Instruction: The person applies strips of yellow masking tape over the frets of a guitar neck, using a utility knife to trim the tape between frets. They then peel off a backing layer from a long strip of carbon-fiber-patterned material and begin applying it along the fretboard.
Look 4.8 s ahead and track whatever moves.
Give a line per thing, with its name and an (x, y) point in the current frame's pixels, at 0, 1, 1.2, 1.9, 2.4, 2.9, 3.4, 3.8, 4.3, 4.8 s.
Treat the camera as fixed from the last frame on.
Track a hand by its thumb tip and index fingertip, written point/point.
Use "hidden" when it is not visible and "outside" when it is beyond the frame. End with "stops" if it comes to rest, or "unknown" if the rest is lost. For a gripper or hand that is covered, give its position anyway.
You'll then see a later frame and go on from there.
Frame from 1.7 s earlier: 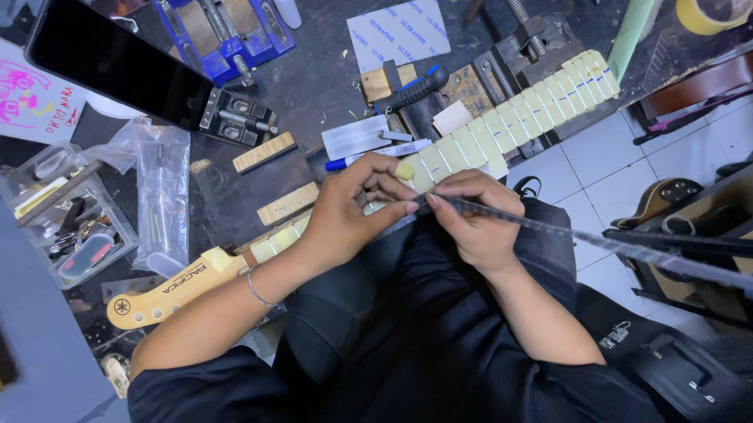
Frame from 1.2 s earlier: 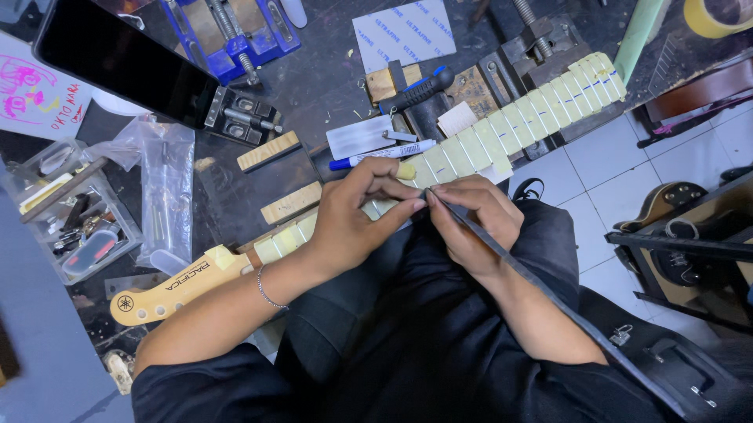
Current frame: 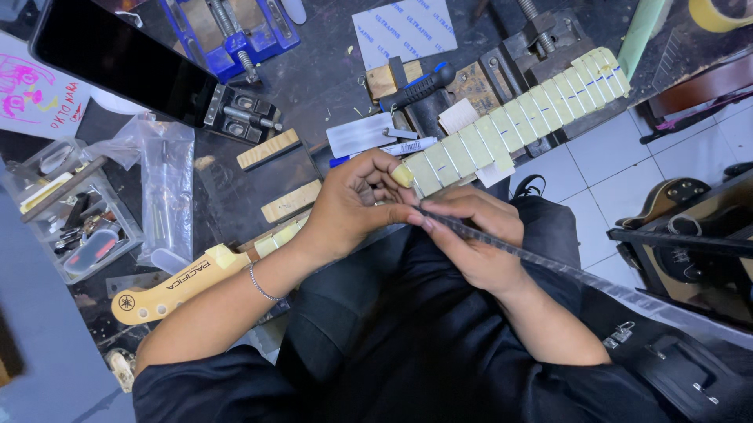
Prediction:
long dark gray patterned strip: (585, 278) (578, 234) (568, 277) (618, 195) (685, 191) (729, 173) outside outside outside outside
left hand: (423, 218)/(409, 180) (417, 201)/(400, 163) (426, 213)/(409, 175) (439, 208)/(418, 183) (509, 199)/(480, 183) (560, 187)/(536, 166) (589, 144)/(584, 132) (620, 45)/(641, 40) (556, 28)/outside (589, 49)/outside
right hand: (422, 218)/(426, 207) (427, 199)/(434, 190) (428, 215)/(438, 206) (447, 197)/(448, 193) (516, 202)/(523, 200) (562, 178)/(568, 177) (628, 153)/(622, 158) (639, 161)/(642, 165) (630, 154)/(630, 156) (632, 155)/(633, 156)

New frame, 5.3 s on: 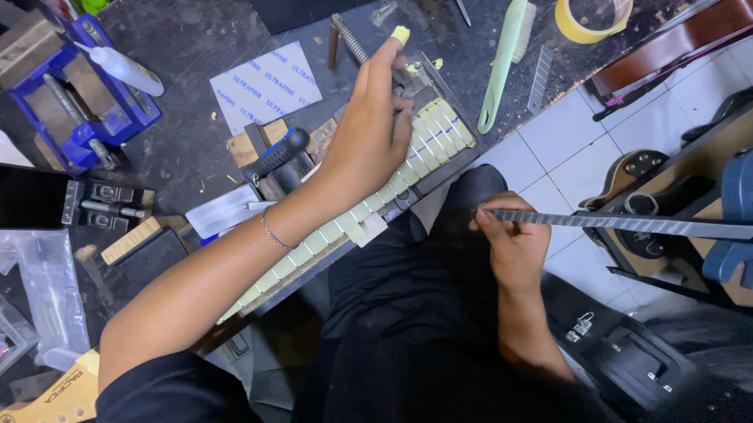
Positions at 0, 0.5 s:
left hand: (400, 115)/(400, 42) (419, 107)/(400, 28)

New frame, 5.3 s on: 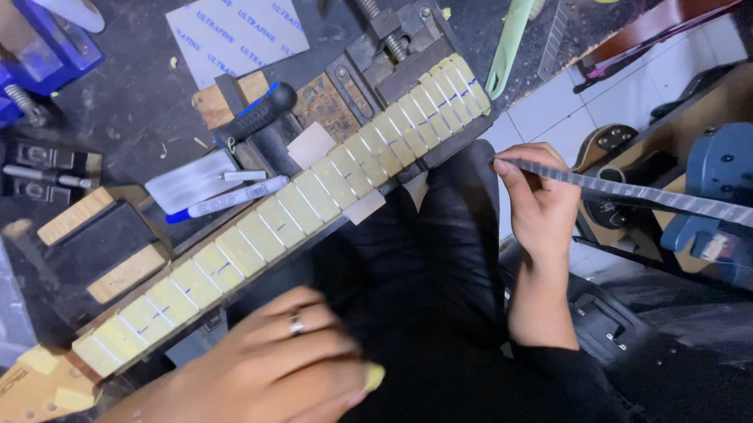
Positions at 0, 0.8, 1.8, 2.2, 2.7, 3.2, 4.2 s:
long dark gray patterned strip: (624, 189) (626, 127) (581, 105) (581, 123) (573, 81) (584, 86) (590, 92)
left hand: (379, 387)/(366, 376) (364, 242)/(384, 230) (352, 265)/(384, 236) (353, 247)/(384, 227) (352, 255)/(380, 233) (359, 260)/(386, 237) (362, 248)/(390, 230)
right hand: (499, 159)/(499, 159) (496, 113)/(525, 155) (475, 79)/(483, 83) (481, 96)/(494, 94) (452, 67)/(465, 72) (466, 76)/(477, 87) (481, 73)/(493, 84)

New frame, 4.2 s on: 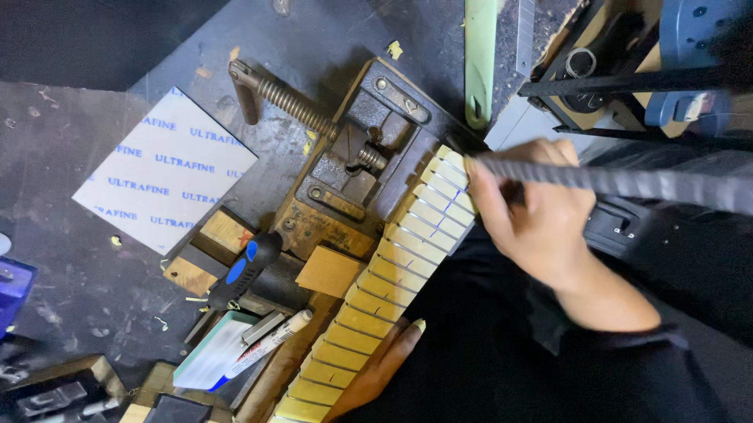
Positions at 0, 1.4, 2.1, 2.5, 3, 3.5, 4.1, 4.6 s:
long dark gray patterned strip: (612, 182) (603, 150) (604, 197) (605, 240) (610, 261) (612, 247) (611, 165) (596, 119)
right hand: (471, 163)/(488, 170) (446, 162)/(461, 162) (459, 177)/(475, 179) (451, 168)/(470, 163) (460, 181)/(472, 177) (472, 190)/(486, 185) (463, 177)/(477, 189) (447, 170)/(472, 200)

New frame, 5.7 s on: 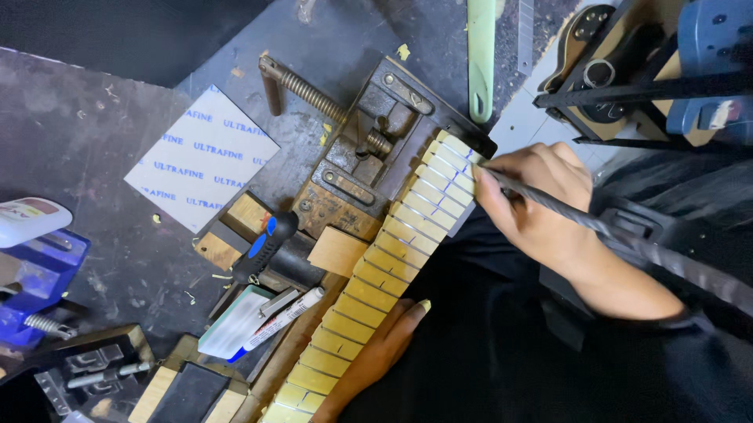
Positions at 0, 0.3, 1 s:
long dark gray patterned strip: (618, 235) (624, 257) (627, 234)
right hand: (478, 172)/(493, 169) (494, 180)/(506, 179) (494, 183)/(507, 176)

